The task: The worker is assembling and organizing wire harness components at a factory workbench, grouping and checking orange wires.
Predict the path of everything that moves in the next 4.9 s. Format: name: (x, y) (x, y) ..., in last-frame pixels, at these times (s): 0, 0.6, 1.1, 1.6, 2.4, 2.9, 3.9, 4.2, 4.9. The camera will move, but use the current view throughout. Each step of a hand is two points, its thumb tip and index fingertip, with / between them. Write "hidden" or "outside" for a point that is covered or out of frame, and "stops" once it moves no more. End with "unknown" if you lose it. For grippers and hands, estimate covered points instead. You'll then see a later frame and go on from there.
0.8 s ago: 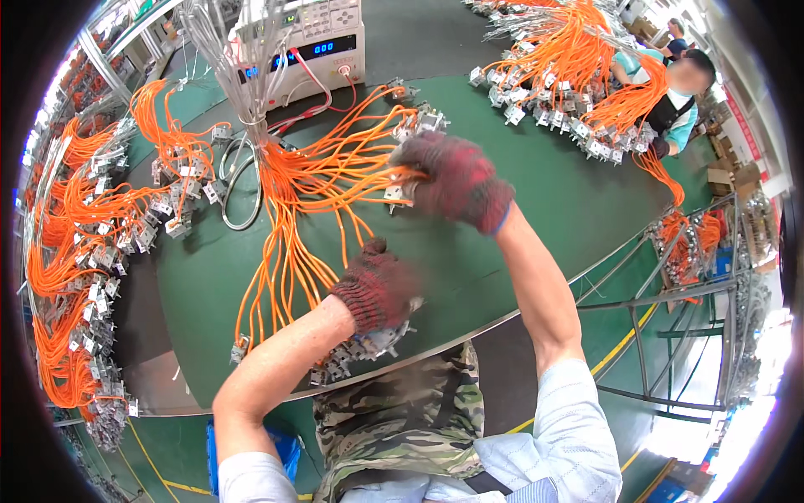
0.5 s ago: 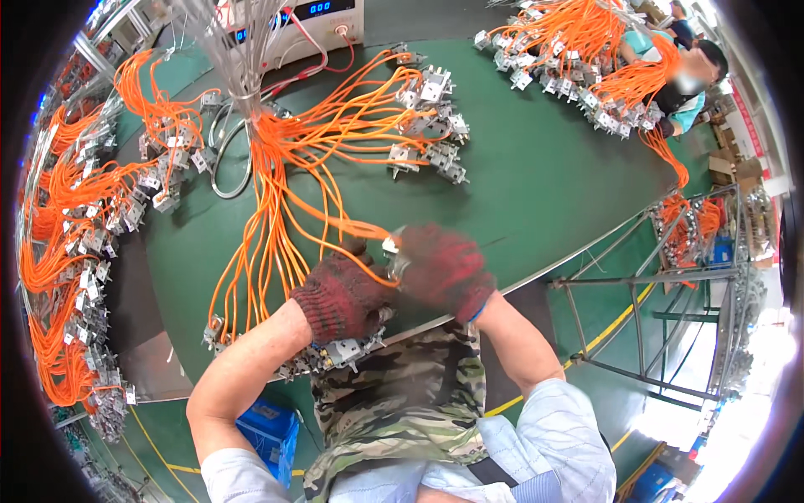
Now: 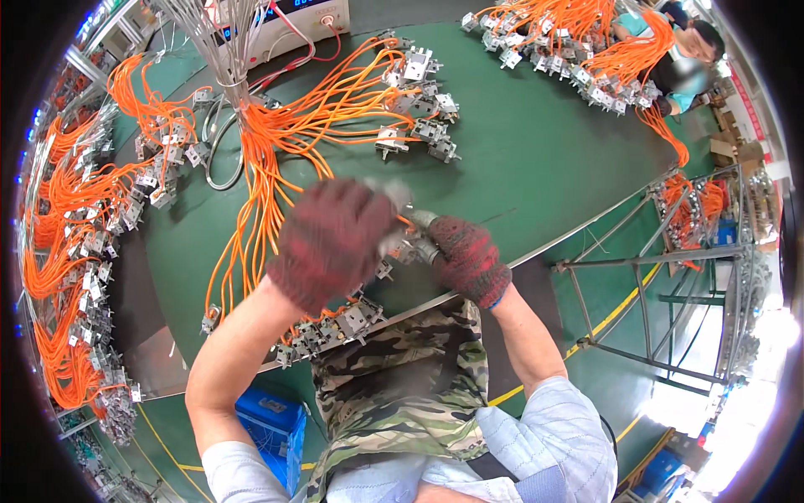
bundle of orange wires with metal end fittings: (289, 163) (297, 180) (292, 190) (293, 187) (301, 159) (303, 158) (301, 160) (305, 158) (300, 162)
left hand: (394, 243)/(393, 219) (424, 189)/(424, 181) (326, 269)/(310, 230) (370, 306)/(340, 269) (386, 162)/(381, 140) (381, 212)/(385, 197) (418, 219)/(407, 187) (420, 223)/(406, 200) (397, 156)/(385, 138)
right hand: (424, 248)/(422, 217) (439, 247)/(442, 211) (361, 307)/(356, 275) (392, 301)/(373, 275) (433, 186)/(438, 166) (432, 163)/(448, 124) (394, 152)/(417, 142) (439, 158)/(445, 148) (457, 166)/(461, 152)

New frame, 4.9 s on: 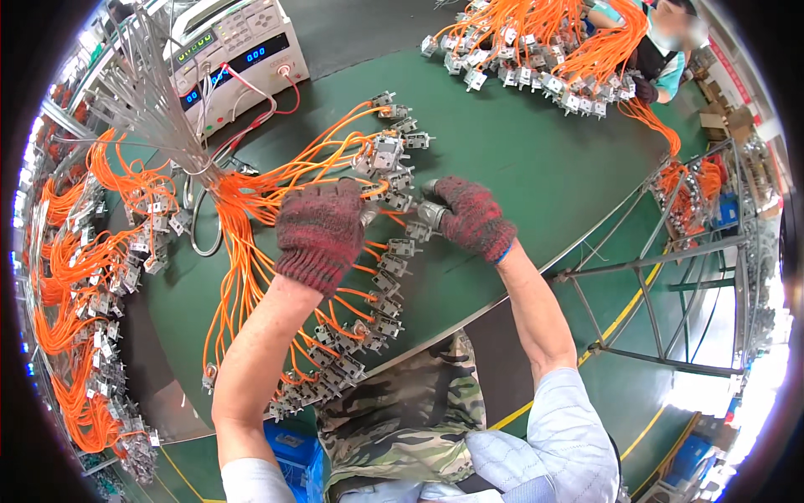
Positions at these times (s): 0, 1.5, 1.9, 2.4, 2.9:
left hand: (361, 211)/(347, 194) (361, 192)/(356, 162) (361, 196)/(346, 158) (368, 186)/(363, 169) (374, 191)/(369, 174)
right hand: (426, 210)/(429, 193) (400, 186)/(393, 164) (406, 173)/(408, 155) (414, 182)/(411, 175) (416, 189)/(431, 170)

